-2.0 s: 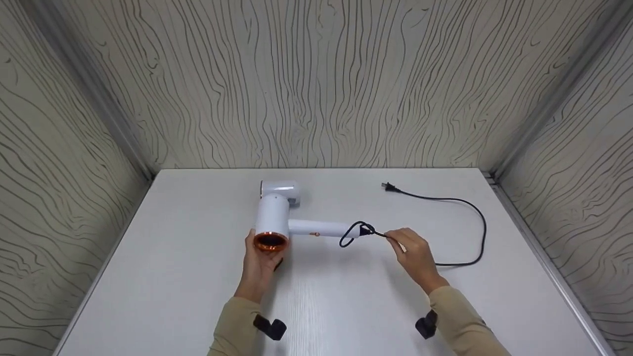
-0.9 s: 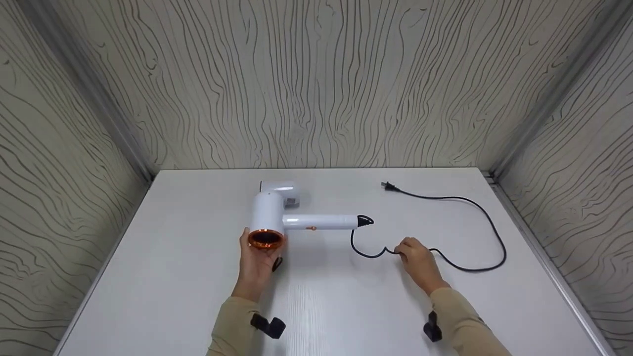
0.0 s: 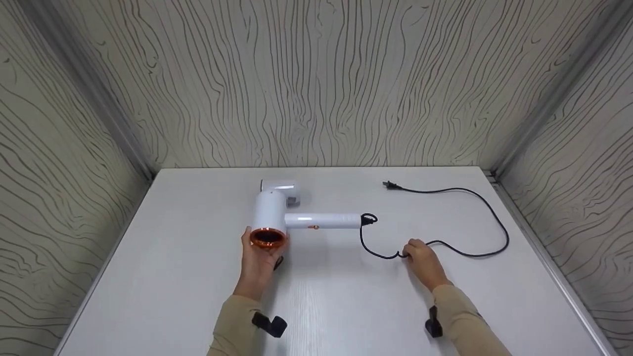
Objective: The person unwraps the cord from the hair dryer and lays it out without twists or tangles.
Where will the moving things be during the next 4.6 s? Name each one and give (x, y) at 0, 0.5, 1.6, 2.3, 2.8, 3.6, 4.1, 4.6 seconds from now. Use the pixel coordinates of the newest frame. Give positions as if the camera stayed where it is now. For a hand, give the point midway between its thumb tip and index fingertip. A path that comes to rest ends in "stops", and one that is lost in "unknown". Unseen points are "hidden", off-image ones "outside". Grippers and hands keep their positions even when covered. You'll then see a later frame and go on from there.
right hand: (415, 263) (412, 263) (407, 259) (390, 260) (378, 262) (382, 252) (390, 239) (394, 238)

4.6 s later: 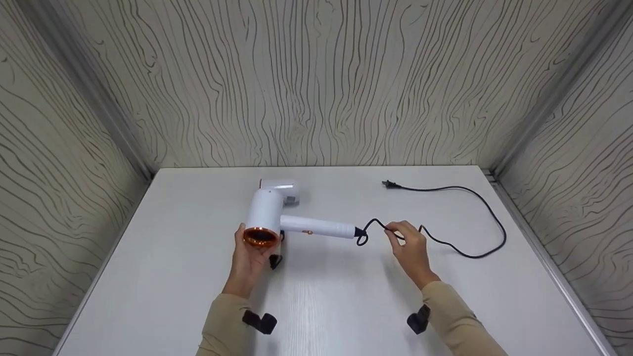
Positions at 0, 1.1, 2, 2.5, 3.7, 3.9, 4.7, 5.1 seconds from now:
white hair dryer with black cord: (287, 222) (265, 217) (266, 223) (282, 225) (323, 236) (325, 236) (328, 239) (329, 239)
left hand: (259, 230) (235, 224) (236, 228) (255, 229) (298, 241) (301, 242) (305, 243) (306, 240)
right hand: (393, 238) (401, 245) (428, 242) (443, 244) stops

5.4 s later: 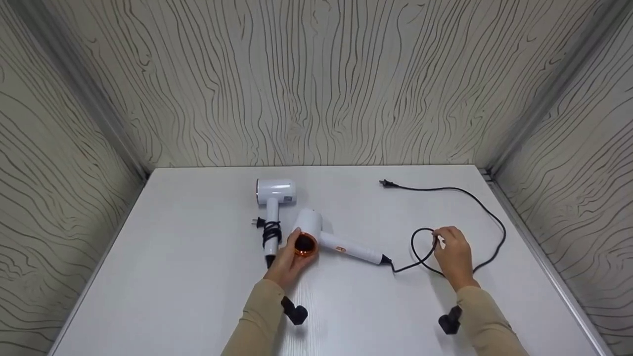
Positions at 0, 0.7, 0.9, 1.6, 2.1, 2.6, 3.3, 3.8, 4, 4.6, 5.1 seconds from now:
left hand: (308, 242) (307, 244) (305, 244) (312, 243) (315, 245) (329, 259) (349, 250) stops
right hand: (442, 245) (439, 245) (438, 245) (434, 244) (432, 244) (427, 242) (422, 243) (422, 242) (423, 240) (422, 234) (415, 236)

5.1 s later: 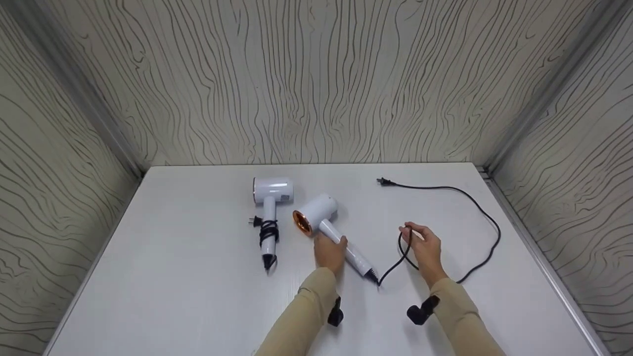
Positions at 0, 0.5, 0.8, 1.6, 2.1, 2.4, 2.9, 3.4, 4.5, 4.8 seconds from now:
white hair dryer with black cord: (326, 226) (327, 227) (329, 221) (329, 201) (327, 200) (332, 201) (336, 202) (337, 201) (342, 201) (349, 200)
left hand: (345, 245) (357, 257) (353, 252) (339, 238) (343, 244) (344, 246) (350, 249) (351, 249) (356, 248) (362, 248)
right hand: (412, 235) (396, 240) (394, 246) (409, 248) (404, 246) (396, 247) (375, 246) (383, 244) (395, 250) (397, 249)

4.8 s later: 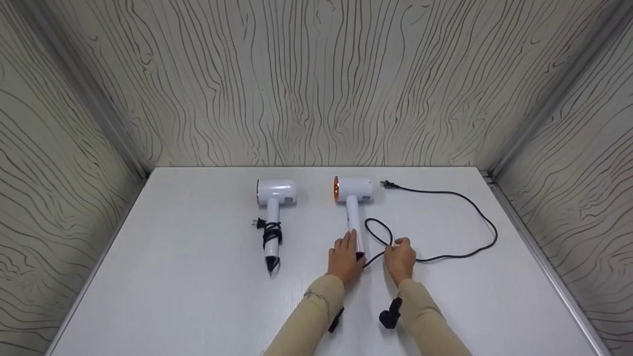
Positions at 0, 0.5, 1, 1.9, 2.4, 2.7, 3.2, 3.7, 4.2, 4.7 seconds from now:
left hand: (366, 252) (350, 250) (336, 262) (296, 278) (276, 280) (273, 280) (267, 281) stops
right hand: (400, 253) (395, 255) (373, 256) (331, 264) (312, 263) (304, 260) (292, 253) (283, 246) (284, 250) (305, 252)

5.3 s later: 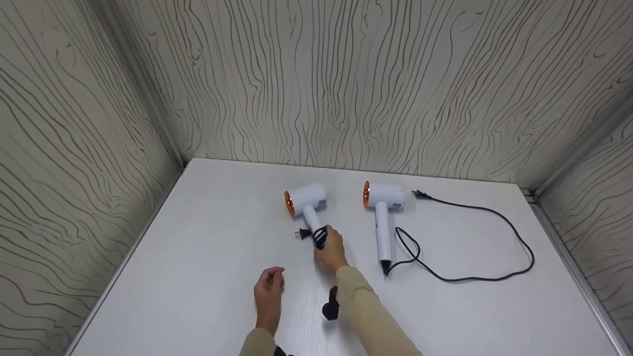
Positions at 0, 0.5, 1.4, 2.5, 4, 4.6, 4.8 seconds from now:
white hair dryer with black cord: (310, 213) (311, 215) (318, 205) (310, 210) (301, 230) (297, 238) (294, 236)
left hand: (290, 277) (291, 278) (286, 272) (272, 237) (281, 237) (277, 237) (275, 237)
right hand: (328, 246) (331, 248) (342, 239) (345, 241) (338, 253) (339, 256) (342, 257)

